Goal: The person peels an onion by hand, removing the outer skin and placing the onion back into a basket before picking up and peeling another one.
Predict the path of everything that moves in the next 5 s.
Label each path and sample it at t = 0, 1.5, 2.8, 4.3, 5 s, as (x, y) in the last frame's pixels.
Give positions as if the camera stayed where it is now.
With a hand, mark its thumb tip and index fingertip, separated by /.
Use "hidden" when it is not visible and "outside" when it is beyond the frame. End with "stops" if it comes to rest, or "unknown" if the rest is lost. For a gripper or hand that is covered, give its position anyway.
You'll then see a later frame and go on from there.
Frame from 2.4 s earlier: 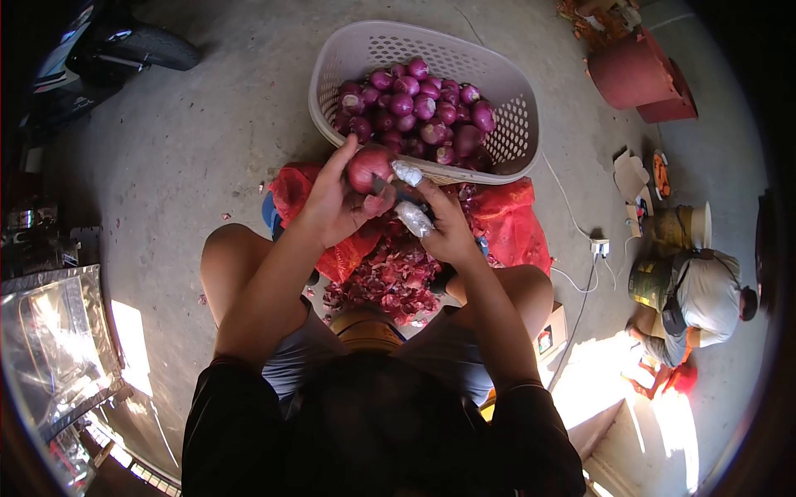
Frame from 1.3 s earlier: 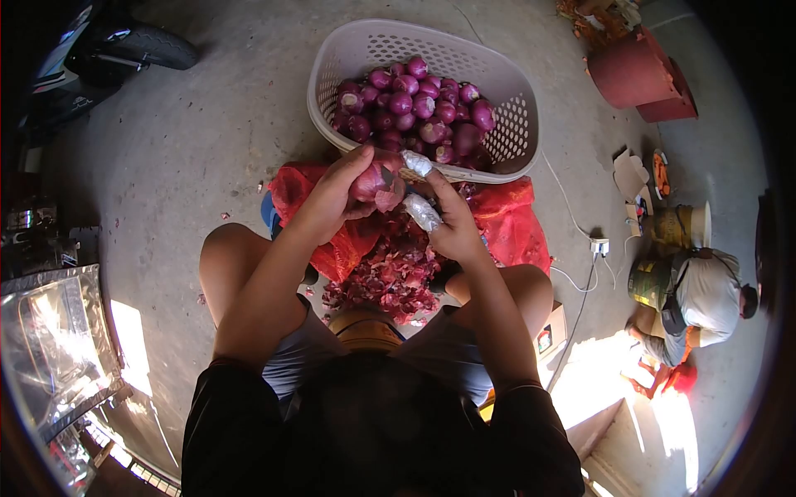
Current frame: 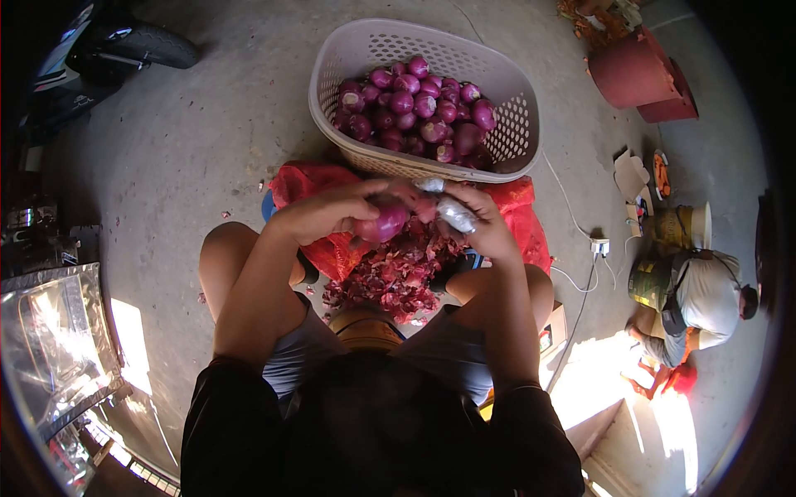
red onion: (382, 217) (369, 183) (382, 187) (390, 184) (389, 180)
small dark-handled knife: (430, 201) (410, 197) (420, 188) (425, 182) (418, 194)
left hand: (381, 211)/(406, 185) (356, 145)/(381, 167) (368, 149)/(399, 162) (371, 147)/(400, 152) (367, 148)/(398, 151)
right hand: (444, 210)/(428, 185) (425, 228)/(419, 201) (418, 209)/(426, 173) (413, 197)/(424, 178) (408, 206)/(415, 194)

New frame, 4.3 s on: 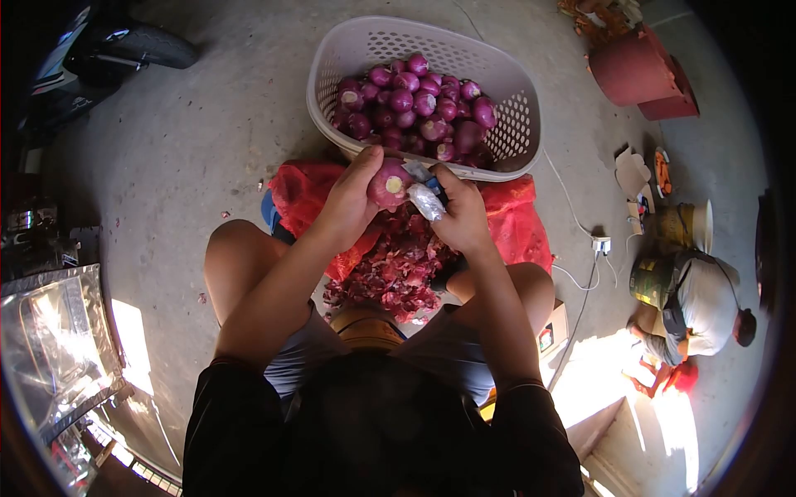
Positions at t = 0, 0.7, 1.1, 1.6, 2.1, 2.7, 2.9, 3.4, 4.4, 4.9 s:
red onion: (389, 184) (388, 180) (385, 174) (391, 170) (390, 168) (386, 154) (386, 157) (383, 151) (374, 155) (381, 149)
small dark-handled knife: (425, 181) (418, 193) (428, 182) (415, 196) (428, 179) (425, 165) (425, 165) (416, 166) (412, 176) (416, 178)
left hand: (369, 146)/(399, 151) (366, 147)/(397, 150) (363, 148)/(394, 147) (364, 150)/(393, 143) (363, 148)/(392, 133) (399, 175)/(378, 129) (398, 178)/(378, 131) (378, 150)/(370, 135) (346, 132)/(368, 128) (373, 145)/(377, 128)
right hand: (413, 196)/(423, 177) (408, 206)/(415, 194) (414, 196)/(425, 177) (405, 209)/(410, 189) (409, 196)/(424, 174) (439, 202)/(433, 171) (439, 203)/(430, 170) (418, 208)/(420, 172) (417, 209)/(420, 168) (421, 204)/(430, 160)

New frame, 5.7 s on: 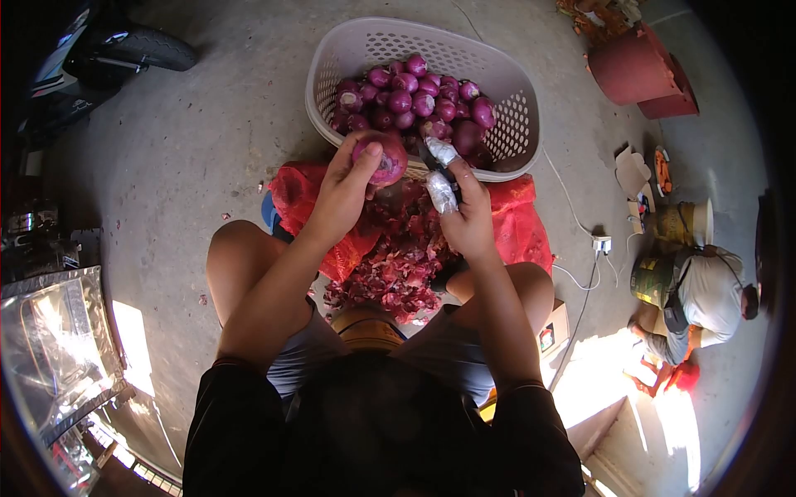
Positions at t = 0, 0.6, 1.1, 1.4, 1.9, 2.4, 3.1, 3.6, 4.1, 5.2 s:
small dark-handled knife: (437, 166) (417, 185) (418, 184) (416, 179) (432, 168) (424, 174) (434, 164) (425, 173) (444, 162) (422, 191)
left hand: (372, 142)/(387, 137) (369, 142)/(388, 142) (377, 147)/(389, 140) (388, 154)/(391, 142) (402, 170)/(400, 143) (403, 172)/(393, 133) (403, 170)/(398, 137) (391, 174)/(387, 128) (382, 171)/(385, 126) (369, 150)/(373, 128)
right hand: (425, 191)/(434, 156) (413, 210)/(420, 171) (416, 206)/(422, 167) (413, 205)/(421, 167) (430, 191)/(434, 154) (420, 200)/(429, 160) (430, 186)/(436, 154) (424, 196)/(428, 161) (439, 183)/(445, 146) (412, 217)/(424, 172)

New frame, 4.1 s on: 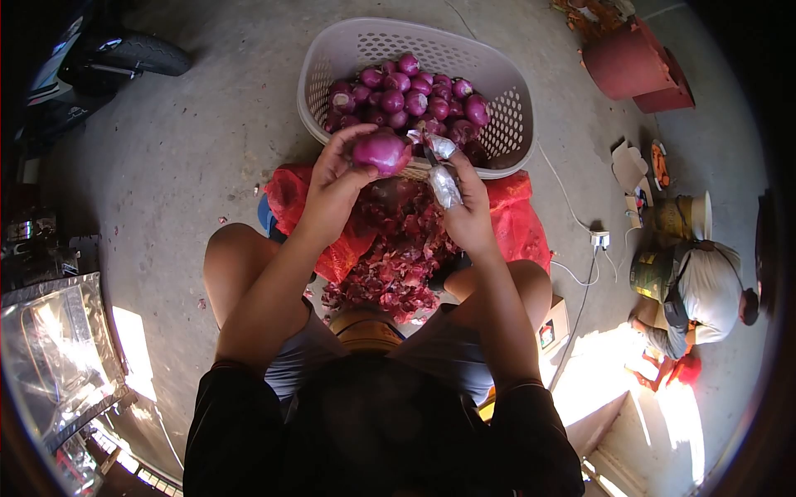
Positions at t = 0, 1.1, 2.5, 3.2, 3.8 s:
red onion: (381, 153) (358, 151) (374, 161) (378, 163) (358, 147)
small dark-handled knife: (435, 160) (414, 190) (414, 193) (425, 175) (406, 207)
left hand: (372, 171)/(374, 126) (359, 150)/(363, 128) (364, 153)/(381, 141) (366, 157)/(382, 140) (331, 133)/(362, 131)
right hand: (431, 182)/(436, 144) (405, 216)/(416, 171) (407, 215)/(414, 163) (417, 193)/(423, 159) (407, 225)/(402, 196)

